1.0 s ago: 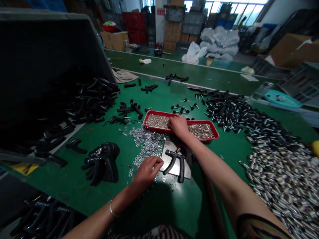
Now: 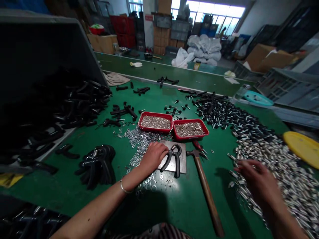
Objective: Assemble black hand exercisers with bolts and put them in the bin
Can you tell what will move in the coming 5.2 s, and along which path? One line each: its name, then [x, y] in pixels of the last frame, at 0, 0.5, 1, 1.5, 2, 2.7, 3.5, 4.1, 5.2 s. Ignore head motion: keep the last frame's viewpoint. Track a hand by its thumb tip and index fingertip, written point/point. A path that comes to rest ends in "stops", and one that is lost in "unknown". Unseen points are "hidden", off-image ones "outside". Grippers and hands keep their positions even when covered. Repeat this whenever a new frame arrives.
claw hammer with wooden handle: [205, 184] [205, 184] [205, 184] [205, 184] [205, 184] [211, 175] [198, 166] [203, 170] [196, 155]
left hand: [168, 152]/[167, 152] [173, 150]/[170, 152] [172, 151]/[170, 152] [173, 152]/[170, 152] [171, 156]/[173, 152] [157, 124]/[158, 124] [169, 139]/[171, 141] [174, 142]/[174, 143] [170, 155]/[170, 152]

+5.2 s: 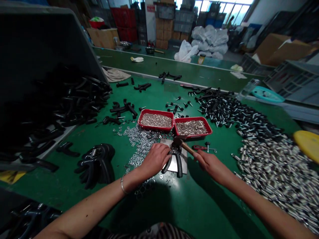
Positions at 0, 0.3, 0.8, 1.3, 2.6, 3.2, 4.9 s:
black hand exerciser: [175, 157] [176, 158] [170, 160] [79, 167] hidden hidden hidden
claw hammer with wooden handle: [198, 157] [200, 163] [205, 173] [209, 186] stops
bunch of black hand exercisers: [96, 164] [96, 164] [96, 164] [96, 164] [97, 176] [38, 221] hidden
left hand: [171, 155]/[171, 153] [173, 165]/[166, 161] [163, 168]/[161, 166] [79, 173]/[78, 170] [113, 197]/[118, 177] [50, 231]/[61, 209] [3, 195]/[13, 187]

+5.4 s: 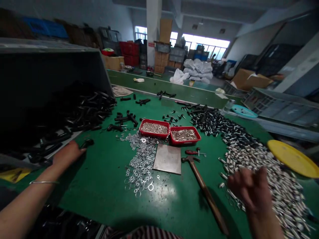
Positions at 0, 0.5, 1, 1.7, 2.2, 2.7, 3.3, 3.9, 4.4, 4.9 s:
black T-shaped exerciser handle: [86, 144] [117, 144] [125, 151] [143, 157] [145, 164] [147, 167] [153, 160] [156, 159] [164, 179] [159, 170]
silver coil spring: hidden hidden hidden [169, 158] [161, 165] [164, 169] [168, 158] [164, 160] [167, 169] [162, 155]
left hand: [90, 148]/[83, 147] [124, 145]/[124, 144] [125, 147]/[127, 148] [155, 157]/[155, 156] [159, 165]/[159, 164] [161, 169]/[161, 169] [156, 165]/[156, 155] [154, 164]/[154, 154] [168, 170]/[170, 171] [165, 158]/[163, 162]

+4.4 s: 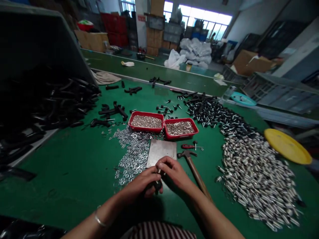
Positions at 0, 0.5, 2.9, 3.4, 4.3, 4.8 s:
black T-shaped exerciser handle: [156, 184] [150, 172] hidden [154, 160] [157, 161] [158, 165]
silver coil spring: [159, 172] [153, 156] hidden [150, 145] [156, 148] [157, 156]
bolt with black knob: [195, 145] [195, 145] [195, 145] [186, 146] [163, 158] [163, 164]
left hand: [160, 173]/[163, 173] [157, 159]/[155, 163] unknown
right hand: [162, 164]/[161, 165] [170, 137]/[166, 136] [211, 139]/[212, 141] [192, 144]/[194, 140] [162, 162]/[163, 162] [165, 159]/[160, 173]

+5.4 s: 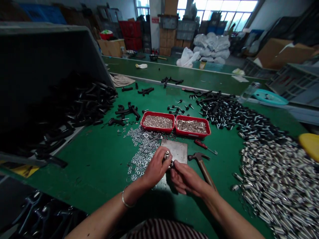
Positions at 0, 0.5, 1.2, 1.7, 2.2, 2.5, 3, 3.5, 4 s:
claw hammer with wooden handle: [209, 181] [209, 181] [209, 181] [208, 180] [208, 178] [207, 180] [205, 179] [211, 176] [205, 171]
black T-shaped exerciser handle: [167, 163] [167, 162] [170, 154] stops
silver coil spring: [166, 155] [165, 149] [178, 152] stops
left hand: [170, 155]/[171, 156] [169, 153]/[170, 153] [176, 129]/[174, 128] [172, 133]/[174, 132] [184, 129]/[185, 131] [183, 129]/[184, 131] [178, 134]/[178, 135] [176, 149]/[174, 150] [173, 164]/[176, 142]
right hand: [174, 162]/[172, 173] [173, 165]/[173, 168] [194, 143]/[191, 141] [186, 136]/[185, 136] [206, 176]/[204, 167] [206, 180]/[203, 165] [204, 176]/[204, 165] [206, 171]/[204, 170] [199, 170]/[195, 154]

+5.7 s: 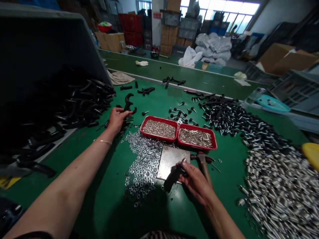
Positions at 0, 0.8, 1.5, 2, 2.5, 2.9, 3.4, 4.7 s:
claw hammer with wooden handle: [208, 181] [208, 181] [208, 181] [208, 181] [208, 181] [208, 181] [208, 181] [214, 200]
black T-shaped exerciser handle: [173, 177] [178, 195] [176, 192] [177, 199] [172, 177] [172, 177] [172, 177] [177, 177]
black hooked exerciser handle: hidden [164, 180] [168, 173] [178, 179] [172, 163] [172, 163] [172, 163] [177, 164]
silver coil spring: [183, 162] [180, 167] [182, 169] [183, 169] stops
right hand: [184, 162]/[178, 165] [180, 175]/[180, 175] [179, 179]/[180, 183] [183, 182]/[181, 179] [201, 142]/[200, 143] [195, 137]/[195, 138] [198, 134]/[197, 134] [200, 169]/[203, 166]

